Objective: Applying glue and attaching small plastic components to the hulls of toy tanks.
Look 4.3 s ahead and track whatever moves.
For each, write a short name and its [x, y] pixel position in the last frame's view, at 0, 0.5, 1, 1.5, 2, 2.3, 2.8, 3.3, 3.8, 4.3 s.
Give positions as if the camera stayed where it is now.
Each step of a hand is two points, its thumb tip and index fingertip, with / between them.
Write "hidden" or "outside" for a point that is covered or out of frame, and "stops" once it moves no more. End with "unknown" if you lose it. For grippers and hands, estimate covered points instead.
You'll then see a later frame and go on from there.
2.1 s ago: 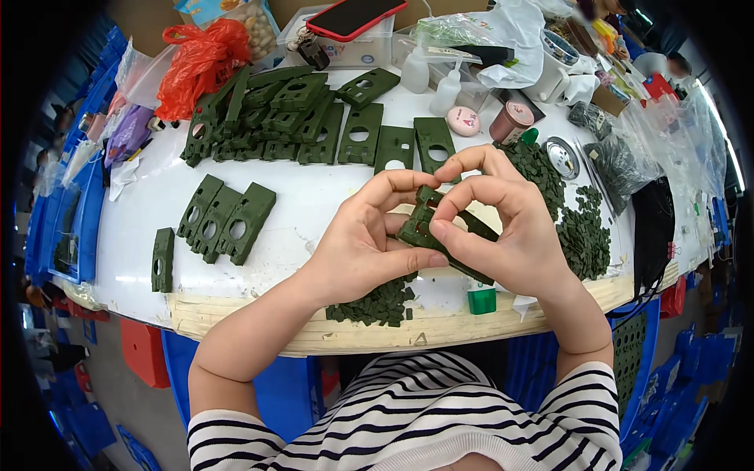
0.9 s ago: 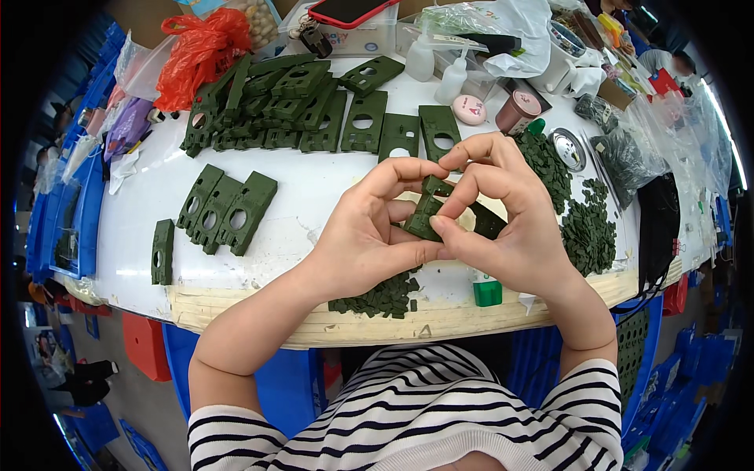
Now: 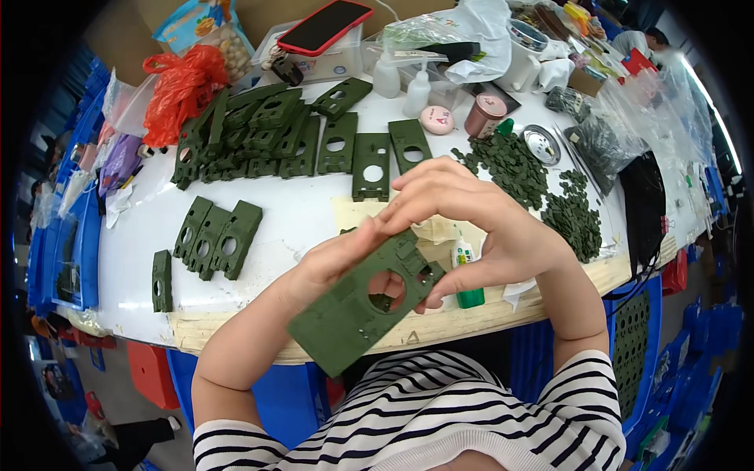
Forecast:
green toy tank hull: [365, 304] [374, 225] [372, 218] [375, 215] [361, 197] [360, 199] [365, 203] stops
small green plastic part: hidden hidden hidden hidden [440, 174] [442, 185] [424, 219] [418, 221] stops
left hand: [368, 220]/[420, 215] [410, 264]/[409, 193] [410, 257]/[403, 187] [414, 252]/[405, 179] [399, 230]/[386, 162] [397, 233]/[382, 166] [399, 238]/[385, 170] stops
right hand: [431, 301]/[395, 226] [465, 242]/[480, 195] [538, 232]/[545, 229] [544, 221]/[539, 212] [458, 177]/[443, 161] [452, 188]/[448, 182] [432, 224]/[434, 216] stops

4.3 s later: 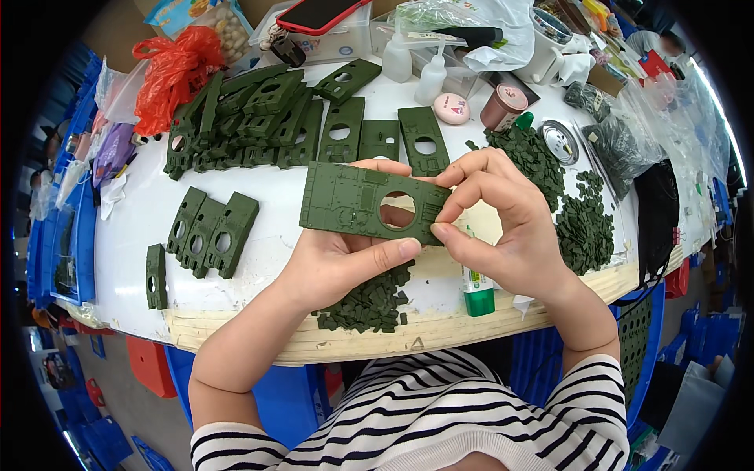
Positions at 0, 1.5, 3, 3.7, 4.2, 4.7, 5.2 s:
green toy tank hull: [375, 204] [363, 204] [378, 216] [470, 193] [410, 157] [181, 299] [174, 297]
right hand: [444, 233]/[452, 221] [441, 240]/[445, 215] [473, 222]/[477, 177] [482, 168]/[466, 156] [488, 149]/[474, 118] [518, 143]/[502, 135] [507, 145]/[492, 141]

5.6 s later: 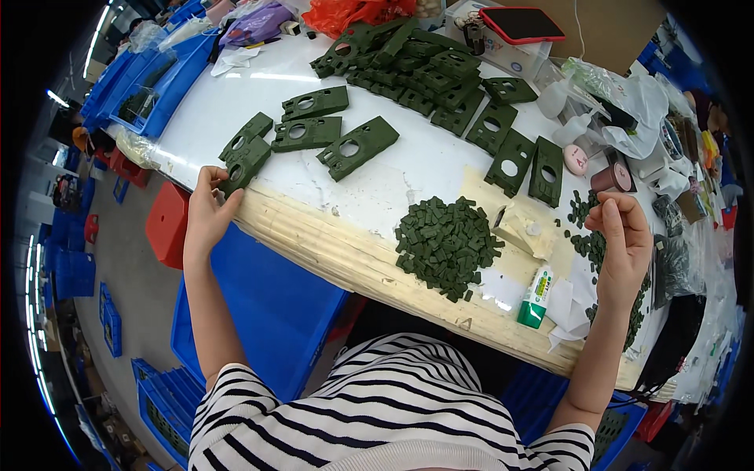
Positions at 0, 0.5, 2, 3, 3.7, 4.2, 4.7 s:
green toy tank hull: [244, 165] [243, 168] [260, 166] stops
green toy tank hull: [357, 147] [357, 147] [547, 160] [551, 193] [548, 204] [552, 221] [550, 225]
small green plastic hatch: hidden hidden hidden [614, 212] [615, 213] [592, 219] [582, 220]
left hand: [238, 193]/[225, 178] [239, 193]/[224, 176] [523, 187]/[532, 134] [526, 214]/[542, 162] [516, 219]/[543, 170] [515, 236]/[548, 192] [518, 238]/[550, 197]
right hand: [610, 205]/[600, 197] [608, 206]/[599, 197] [581, 252]/[585, 247] [616, 211]/[615, 211] [620, 218]/[616, 200] [594, 226]/[596, 218] [586, 227]/[585, 224]

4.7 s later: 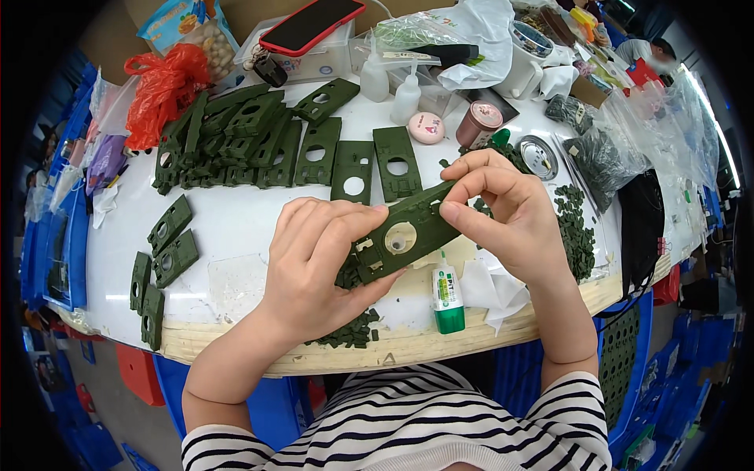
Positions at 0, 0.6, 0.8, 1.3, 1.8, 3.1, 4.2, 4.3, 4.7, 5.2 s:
green toy tank hull: [410, 231] [409, 232] [409, 233] [409, 235] [409, 226] [374, 177] [437, 267] [436, 270] [431, 268] [432, 265]
small green plastic plate: hidden hidden hidden hidden hidden hidden [440, 249] [426, 261] [406, 275] [403, 277]
left hand: [384, 263]/[381, 215] [387, 263]/[381, 217] [388, 265]/[381, 219] [388, 270]/[381, 221] [383, 259]/[378, 201] [358, 222]/[331, 155] [411, 303]/[409, 223] [412, 303]/[411, 222] [411, 304]/[414, 224] [414, 306]/[417, 225]
right hand: [449, 214]/[449, 207] [447, 214]/[451, 208] [447, 214]/[455, 209] [448, 215]/[460, 210] [463, 199]/[471, 196] [384, 334]/[388, 326] [449, 259]/[452, 247] [438, 268]/[443, 257] [419, 280]/[426, 269] [419, 282]/[426, 271]

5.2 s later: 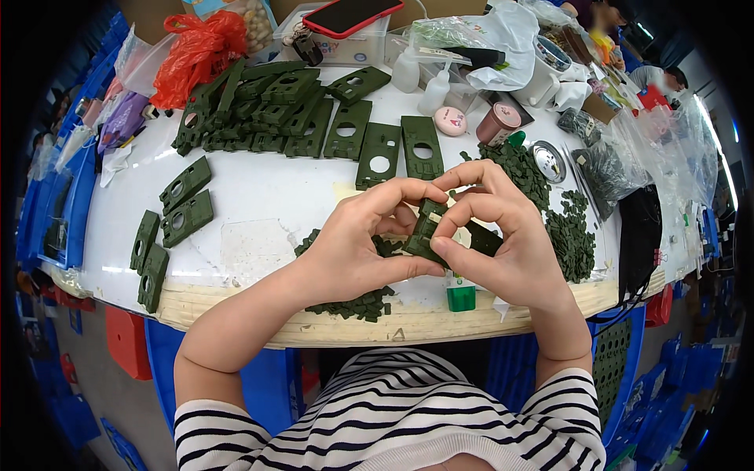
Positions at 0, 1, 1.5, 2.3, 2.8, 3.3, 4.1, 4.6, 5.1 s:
green toy tank hull: [456, 235] [455, 232] [453, 227] [448, 257] [369, 317] [388, 209] [386, 199] [393, 202] [377, 171]
left hand: [435, 275]/[444, 199] [432, 269]/[439, 191] [429, 264]/[436, 183] [425, 272]/[452, 184] [403, 264]/[444, 212] [423, 255]/[416, 146] [416, 247]/[413, 164] [421, 253]/[426, 174] [408, 207]/[402, 139]
right hand: [444, 249]/[451, 240] [445, 251]/[447, 234] [450, 253]/[437, 229] [476, 268]/[463, 216] [439, 311]/[414, 230] [449, 244]/[464, 185] [548, 231]/[554, 230] [544, 230]/[551, 228] [506, 195]/[504, 184]

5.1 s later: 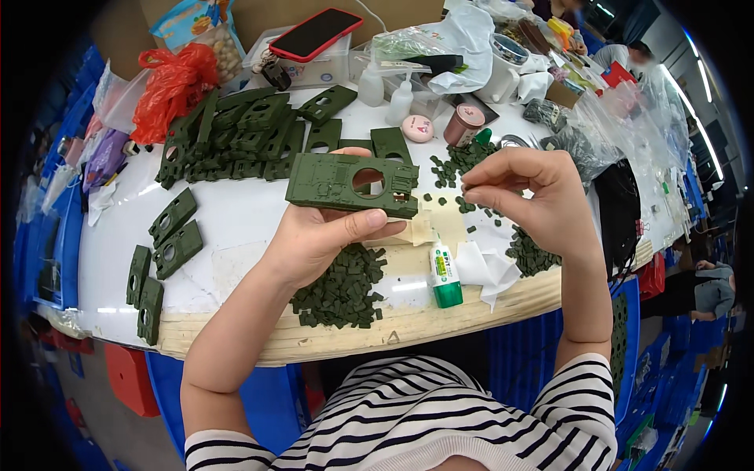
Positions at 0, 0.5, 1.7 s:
small green plastic part: [463, 190] [426, 196] [405, 210]
right hand: [475, 191]/[472, 181] [434, 196]/[435, 184] [416, 214]/[419, 207]

